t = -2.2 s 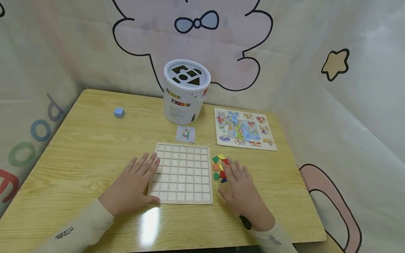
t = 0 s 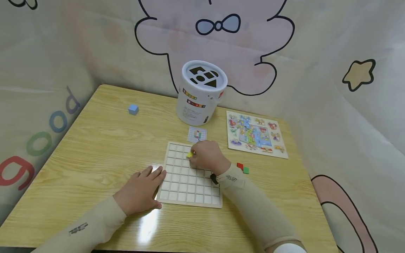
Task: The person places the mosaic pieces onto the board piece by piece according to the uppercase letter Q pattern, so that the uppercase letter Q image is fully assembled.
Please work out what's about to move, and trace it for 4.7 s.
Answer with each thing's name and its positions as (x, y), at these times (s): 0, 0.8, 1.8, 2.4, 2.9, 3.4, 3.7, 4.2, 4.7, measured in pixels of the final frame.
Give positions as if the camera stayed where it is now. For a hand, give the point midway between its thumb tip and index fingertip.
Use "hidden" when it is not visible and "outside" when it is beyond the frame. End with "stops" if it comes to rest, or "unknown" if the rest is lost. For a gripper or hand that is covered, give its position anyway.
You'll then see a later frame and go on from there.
red square tile: (240, 166) hidden (239, 165) (236, 161) (205, 158) (194, 157) stops
right hand: (196, 159) (225, 155) (243, 165) (238, 165) (208, 161) (197, 161) (197, 161) (219, 165) (243, 170)

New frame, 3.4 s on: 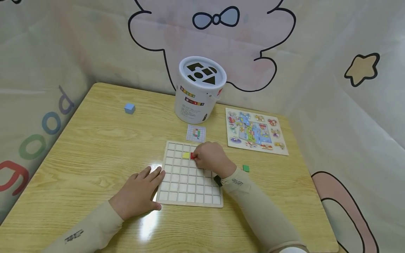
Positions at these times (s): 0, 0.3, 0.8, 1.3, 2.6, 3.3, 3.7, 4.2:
yellow quarter-circle tile: (233, 170) (233, 170) (233, 170) (233, 170) (232, 167) (222, 157) (204, 155) (200, 156)
right hand: (197, 160) (196, 161) (219, 164) (243, 168) (235, 169) (227, 161) (208, 155) (203, 157)

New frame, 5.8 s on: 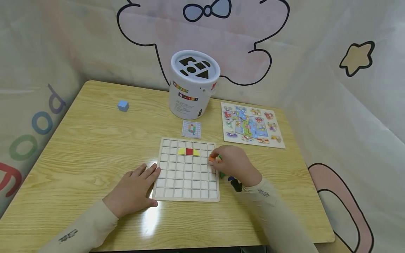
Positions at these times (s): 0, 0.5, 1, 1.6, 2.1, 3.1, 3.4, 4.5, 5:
orange square tile: (211, 161) (184, 161) (180, 158) stops
orange square tile: (222, 164) (222, 164) (222, 164) (222, 164) (222, 164) (219, 162) (194, 165) (181, 165) (181, 165)
right hand: (214, 162) (186, 163) (182, 162) (214, 153) (224, 167) (222, 164) (197, 166) (216, 165) (245, 166)

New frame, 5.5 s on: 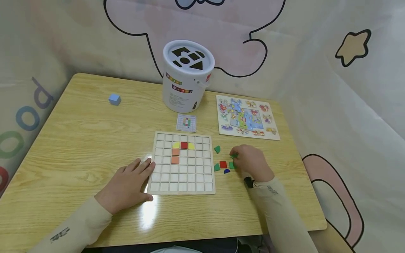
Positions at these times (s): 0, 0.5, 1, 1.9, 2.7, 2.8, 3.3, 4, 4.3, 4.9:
green square tile: (235, 155) (199, 156) (190, 153) stops
green square tile: (232, 165) hidden hidden (233, 166) (200, 162) (196, 161) (191, 160) stops
right hand: (237, 158) (204, 158) (194, 156) (236, 168) (203, 164) (200, 164) (193, 165) (225, 165) (219, 169) (215, 169)

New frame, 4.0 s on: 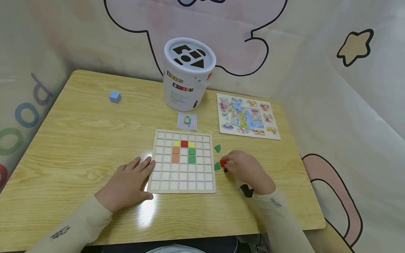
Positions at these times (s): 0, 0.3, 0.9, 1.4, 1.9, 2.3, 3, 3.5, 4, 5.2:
green quarter-circle tile: (217, 166) (217, 166) (214, 165) (195, 169) (192, 168) stops
red square tile: (223, 164) (223, 164) (223, 164) hidden hidden hidden (223, 163) (222, 161) (207, 161) (183, 167)
right hand: (225, 164) (219, 168) (216, 168) (195, 167) (193, 171) (208, 158) (224, 166) (226, 164) (210, 165) (221, 148)

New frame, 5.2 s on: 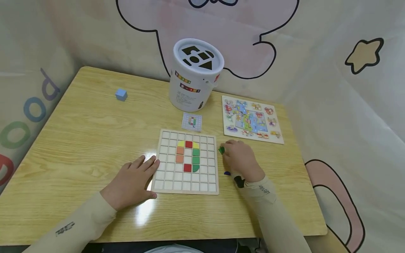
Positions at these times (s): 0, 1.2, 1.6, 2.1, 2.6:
green quarter-circle tile: (221, 150) (190, 161) (179, 165) stops
right hand: (225, 150) (194, 162) (180, 167) (183, 170) (183, 170)

